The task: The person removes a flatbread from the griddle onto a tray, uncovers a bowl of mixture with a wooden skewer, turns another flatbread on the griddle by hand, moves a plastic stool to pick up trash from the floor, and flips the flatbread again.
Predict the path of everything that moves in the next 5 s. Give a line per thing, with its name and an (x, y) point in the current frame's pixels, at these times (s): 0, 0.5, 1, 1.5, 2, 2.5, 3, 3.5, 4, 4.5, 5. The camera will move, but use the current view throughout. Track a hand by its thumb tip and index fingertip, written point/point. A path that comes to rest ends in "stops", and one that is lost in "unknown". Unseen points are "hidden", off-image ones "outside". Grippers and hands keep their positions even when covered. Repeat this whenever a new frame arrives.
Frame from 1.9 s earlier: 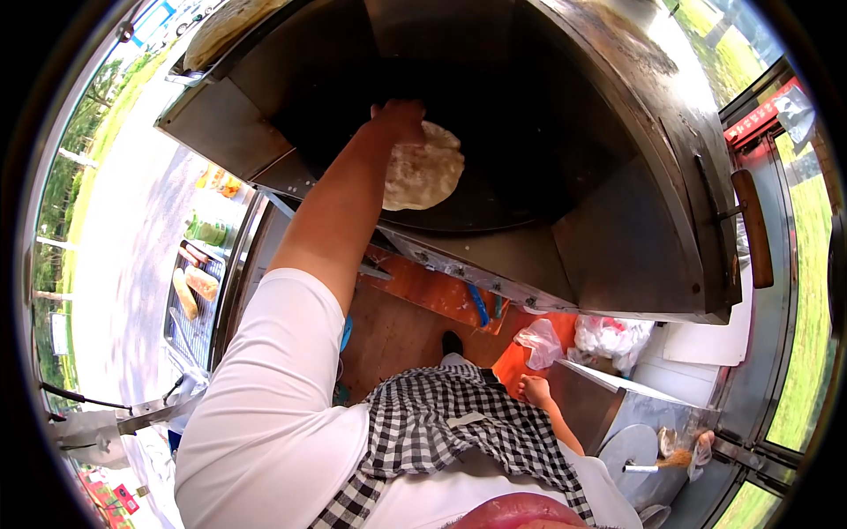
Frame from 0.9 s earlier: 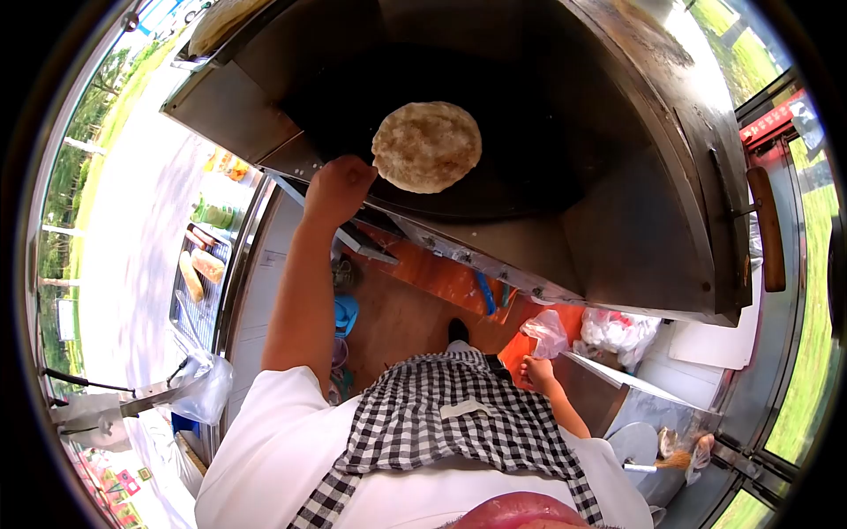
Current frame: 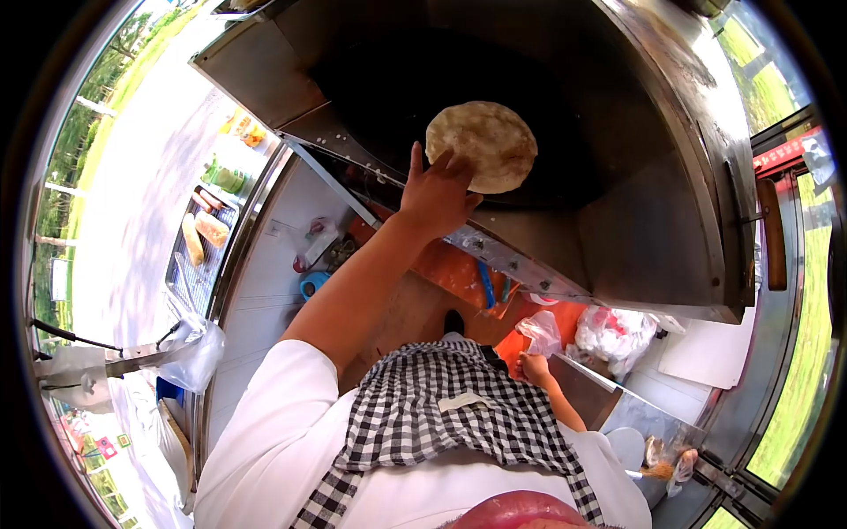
round flatbread: (482, 147) (567, 137) stops
left hand: (473, 193)/(472, 162) (368, 243)/(363, 216) (321, 340)/(311, 327) (322, 350)/(316, 342) (400, 184)/(403, 162) (458, 148)/(464, 132) (465, 146)/(471, 138) (473, 153)/(483, 145) (476, 178)/(485, 175) (485, 188)/(496, 179) (501, 204)/(506, 203)
right hand: (519, 352)/(519, 360) (519, 350)/(519, 356) (504, 339)/(504, 343) (497, 346)/(498, 348) (501, 357)/(501, 361) (513, 372)/(514, 376) (514, 356)/(512, 359) (517, 362)/(517, 367) (519, 366)/(517, 369) (519, 359)/(518, 362) (520, 366)/(520, 371)

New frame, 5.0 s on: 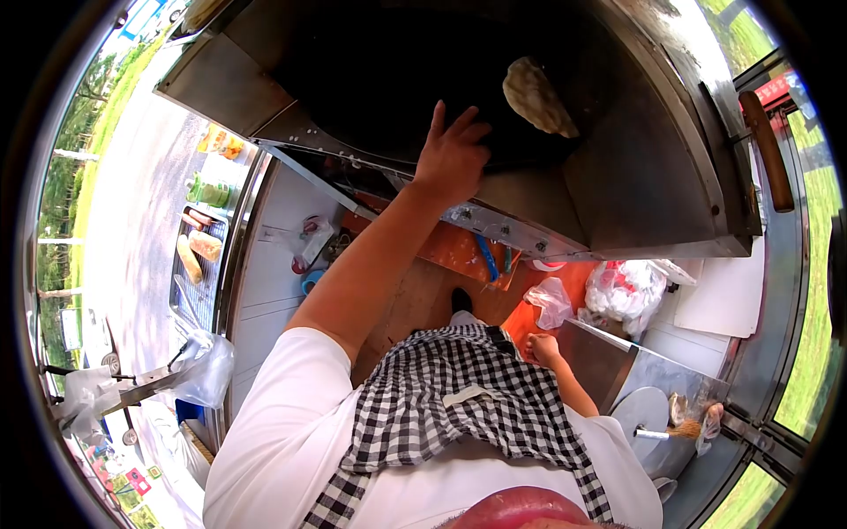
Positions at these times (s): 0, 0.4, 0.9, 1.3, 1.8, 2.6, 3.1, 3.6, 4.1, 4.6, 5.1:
left hand: (476, 166)/(480, 164) (474, 151)/(471, 149) (239, 254)/(161, 247) unknown
right hand: (529, 334)/(530, 340) (528, 334)/(527, 337) (516, 317)/(519, 323) (498, 301)/(502, 307) (486, 302)/(488, 308) (478, 300)/(482, 303) (462, 297)/(467, 307) (460, 295)/(463, 300) (430, 320)/(438, 320) (415, 327)/(422, 321) (415, 309)/(420, 304)

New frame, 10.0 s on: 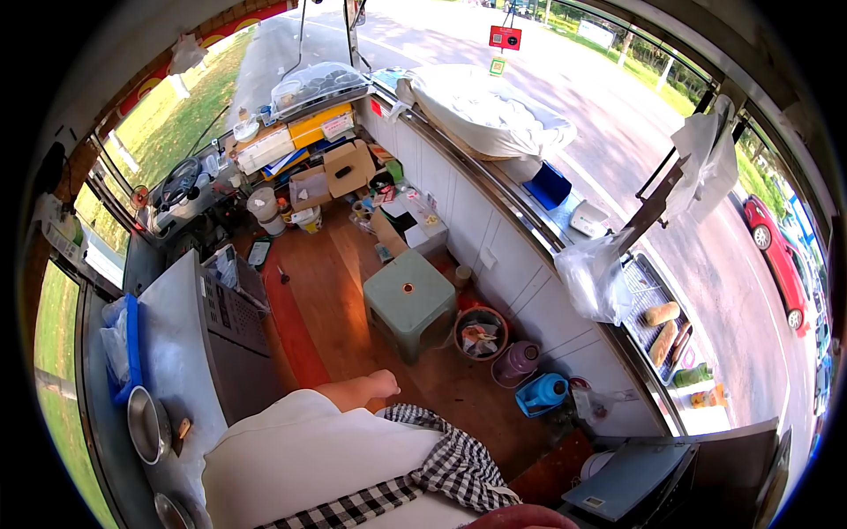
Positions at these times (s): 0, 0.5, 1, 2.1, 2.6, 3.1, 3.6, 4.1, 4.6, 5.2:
left hand: (400, 392)/(393, 394) (398, 392)/(392, 392) (398, 392)/(392, 393) (451, 407)/(447, 401) (447, 408)/(443, 404) (457, 416)/(454, 415) (437, 412)/(433, 412) (410, 419)/(406, 420) (403, 425)/(399, 426) (323, 368)/(321, 372)
right hand: (497, 491)/(492, 500) (497, 490)/(493, 499) (496, 490)/(495, 492) outside outside outside outside (490, 526)/(485, 527) (512, 516)/(507, 517) (463, 469)/(458, 472)

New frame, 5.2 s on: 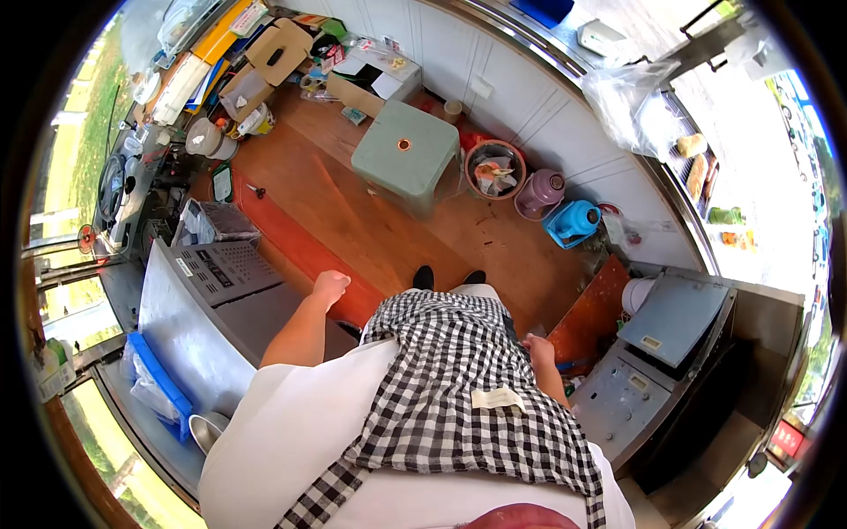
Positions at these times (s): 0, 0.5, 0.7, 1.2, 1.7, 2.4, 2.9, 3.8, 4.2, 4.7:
left hand: (349, 279)/(347, 283) (341, 296)/(342, 298) (334, 300)/(336, 302) (271, 253)/(274, 257) (260, 246)/(263, 250) (255, 210)/(257, 215) (276, 158)/(276, 163) (360, 82)/(359, 84) (419, 99)/(418, 100) (415, 124)/(428, 118)
right hand: (530, 334)/(525, 336) (529, 267)/(526, 272) (528, 246)/(525, 250) (459, 253)/(457, 259) (435, 255)/(432, 261) (426, 208)/(423, 214) (439, 183)/(436, 189) (395, 180)/(399, 184) (444, 165)/(458, 169) (450, 162)/(460, 174)

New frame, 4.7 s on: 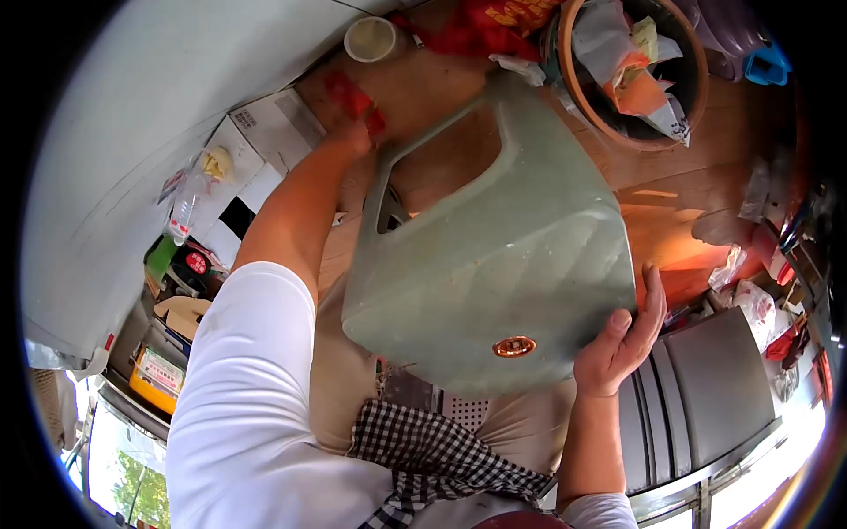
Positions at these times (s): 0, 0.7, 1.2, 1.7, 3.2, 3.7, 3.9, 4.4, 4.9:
green plastic stool: (492, 258) (505, 256) (505, 263) (509, 249) (514, 245) (518, 241) (513, 239) (512, 248) (514, 277)
red plastic wrapper: (355, 102) (446, 63) (655, 83) stops
small red plastic scrap: (402, 25) (402, 25) (402, 25) (412, 28) (687, 62) stops
crumpled white tissue: (517, 67) (517, 67) (517, 67) (517, 67) (517, 67) (517, 67) (528, 70) (536, 46) (638, 103)
left hand: (376, 143)/(370, 107) (441, 68)/(432, 56) (612, 33)/(612, 21) (435, 78)/(441, 63) (475, 67)/(478, 59) (482, 51)/(485, 37) (503, 77)/(518, 63) (521, 33)/(521, 23) (609, 79)/(607, 72)

